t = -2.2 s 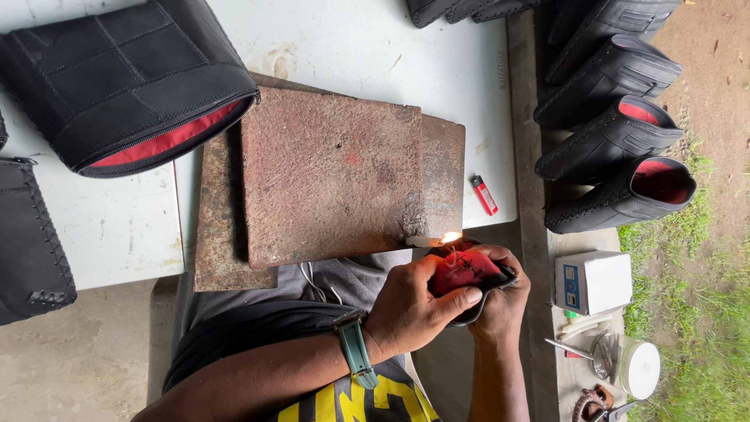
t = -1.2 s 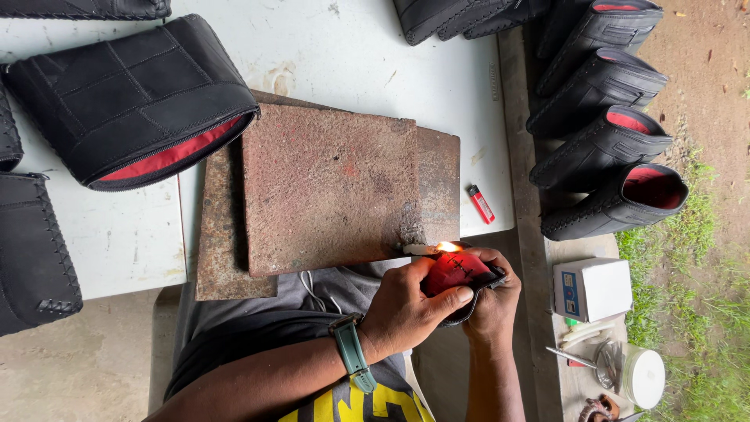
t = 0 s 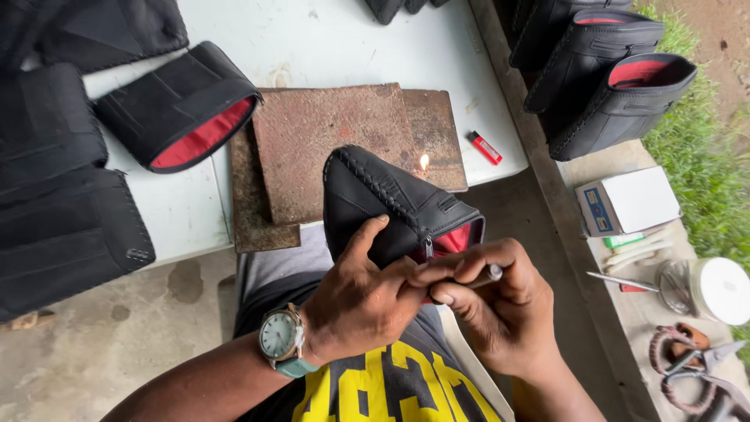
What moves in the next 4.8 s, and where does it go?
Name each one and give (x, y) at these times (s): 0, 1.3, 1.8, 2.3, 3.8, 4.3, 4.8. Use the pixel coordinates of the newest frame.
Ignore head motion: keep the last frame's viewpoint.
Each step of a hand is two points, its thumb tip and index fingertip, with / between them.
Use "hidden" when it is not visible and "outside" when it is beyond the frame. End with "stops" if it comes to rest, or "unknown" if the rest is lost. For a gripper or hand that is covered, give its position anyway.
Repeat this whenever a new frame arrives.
black leather pouch with red lining: (393, 211) (418, 175) (439, 220) (435, 256) outside hidden outside
small metal rod tool: (483, 277) (484, 255) hidden hidden (691, 393) (481, 82) outside
left hand: (423, 290)/(421, 280) (373, 244)/(376, 245) (408, 299)/(403, 268) (409, 297)/(419, 272) outside outside outside
right hand: (446, 289)/(467, 277) (418, 259)/(447, 223) (461, 231)/(443, 213) (437, 219)/(411, 222) outside/(641, 402) outside outside

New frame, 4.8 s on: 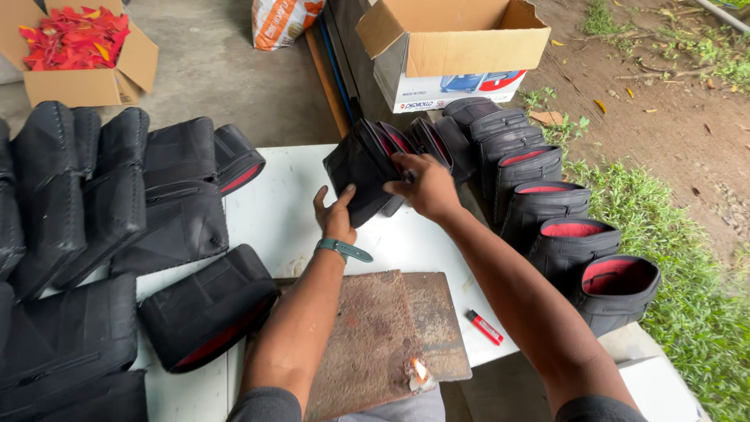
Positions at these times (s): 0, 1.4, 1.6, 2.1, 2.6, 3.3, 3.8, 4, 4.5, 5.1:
black leather pouch with red lining: (363, 170) (347, 218) stops
black leather pouch with red lining: (209, 308) (226, 317) (241, 347) outside outside outside outside outside outside outside
small metal rod tool: (407, 176) hidden outside outside outside outside outside outside outside outside
left hand: (353, 187)/(327, 183) (241, 306)/(240, 269) (230, 284)/(222, 278) outside outside outside outside outside outside outside

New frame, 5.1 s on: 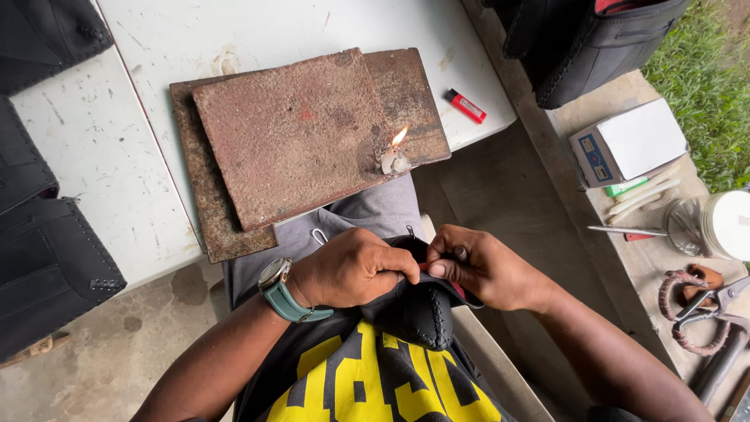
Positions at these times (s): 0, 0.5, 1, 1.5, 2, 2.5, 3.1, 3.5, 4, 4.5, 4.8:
black leather pouch with red lining: (416, 302) (418, 293) (436, 285) (438, 237) (426, 222) (424, 208) (424, 230) (422, 267) (439, 234) (435, 227) (436, 218)
small metal rod tool: (458, 253) (472, 244) (497, 226) (487, 189) (491, 181) (479, 165) (491, 186) hidden hidden hidden hidden
left hand: (403, 280)/(413, 281) (404, 267)/(414, 265) (410, 268)/(421, 264) (408, 228)/(409, 226) (390, 205)/(389, 197) (394, 193)/(391, 187) (387, 220)/(375, 195) (393, 243)/(391, 228) (402, 209)/(400, 205) (396, 215)/(397, 193) (395, 204)/(399, 188)
right hand: (435, 266)/(437, 264) (432, 266)/(425, 258) (458, 245)/(455, 224) (450, 194)/(469, 187) (453, 183)/(468, 179) (448, 163)/(464, 162) (459, 192)/(472, 189) (452, 251)/(449, 232) (459, 205)/(470, 193) (463, 201)/(474, 191) (460, 194)/(468, 182)

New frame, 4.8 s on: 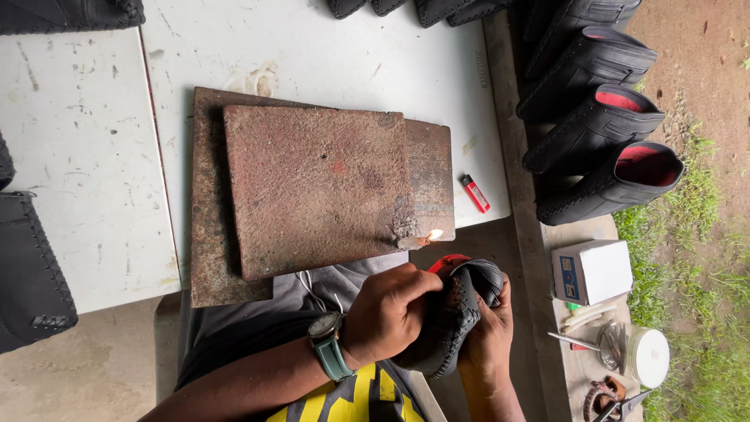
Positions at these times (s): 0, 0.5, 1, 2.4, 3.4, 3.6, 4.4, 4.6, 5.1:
black leather pouch with red lining: (454, 314) (449, 309) (447, 305) (444, 303) outside outside outside (451, 412) (457, 409)
left hand: (425, 294)/(440, 284) (420, 280)/(432, 273) (417, 278)/(431, 270) (418, 271)/(429, 266) outside outside outside outside outside
right hand: (473, 286)/(481, 275) (469, 281)/(475, 269) (469, 278)/(475, 267) (465, 274)/(471, 264) outside outside outside/(537, 417) outside/(586, 412) outside

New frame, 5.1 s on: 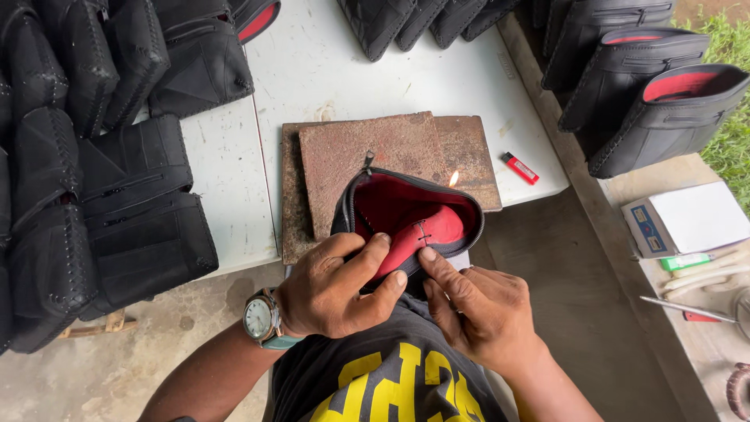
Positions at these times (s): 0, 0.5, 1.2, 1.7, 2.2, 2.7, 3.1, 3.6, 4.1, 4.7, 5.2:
black leather pouch with red lining: (407, 229) (410, 234) (415, 380) (371, 333) (495, 38) (488, 67) (489, 68) (495, 63) stops
black leather pouch with red lining: (254, 18) (254, 18) (254, 18) (254, 18) (254, 18) (254, 18) (254, 18) (254, 18) (254, 18) (254, 18) outside
small metal rod tool: (488, 272) (494, 304) (482, 383) hidden hidden hidden hidden hidden hidden hidden hidden
left hand: (397, 280)/(400, 276) (392, 289)/(396, 285) (354, 411)/(395, 390) (262, 287)/(300, 248) (258, 137)/(249, 105) (279, 126)/(273, 114) (283, 126)/(279, 125) (289, 129)/(283, 122) (298, 137)/(292, 134) (299, 86)/(282, 69) (274, 14)/(261, 18)
right hand: (439, 288)/(437, 262) (445, 291)/(473, 273) outside/(486, 391) (453, 287)/(457, 266) (505, 47)/(526, 31) (499, 71)/(511, 56) (495, 78)/(508, 60) (480, 192)/(494, 179) (479, 208)/(487, 191) (491, 221)/(499, 210) (469, 194)/(481, 187)

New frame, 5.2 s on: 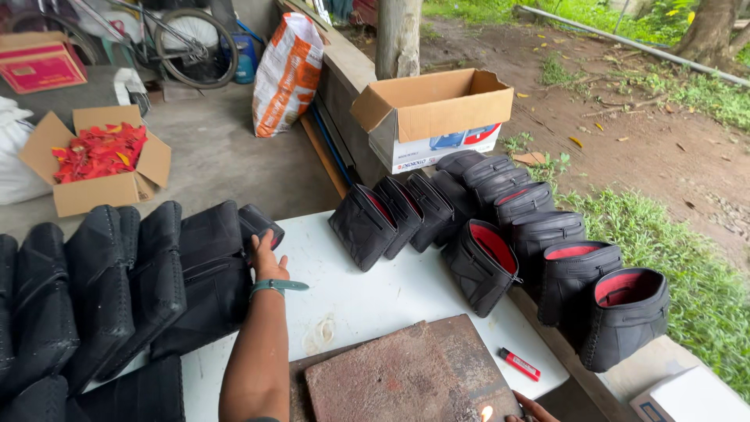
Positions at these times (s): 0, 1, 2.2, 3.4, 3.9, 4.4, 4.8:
black leather pouch with red lining: (260, 227) (331, 386) outside outside outside outside outside
left hand: (270, 230)/(257, 230) (273, 337)/(287, 299) outside outside outside outside outside
right hand: (487, 374)/(496, 360) outside/(637, 410) outside outside outside outside outside

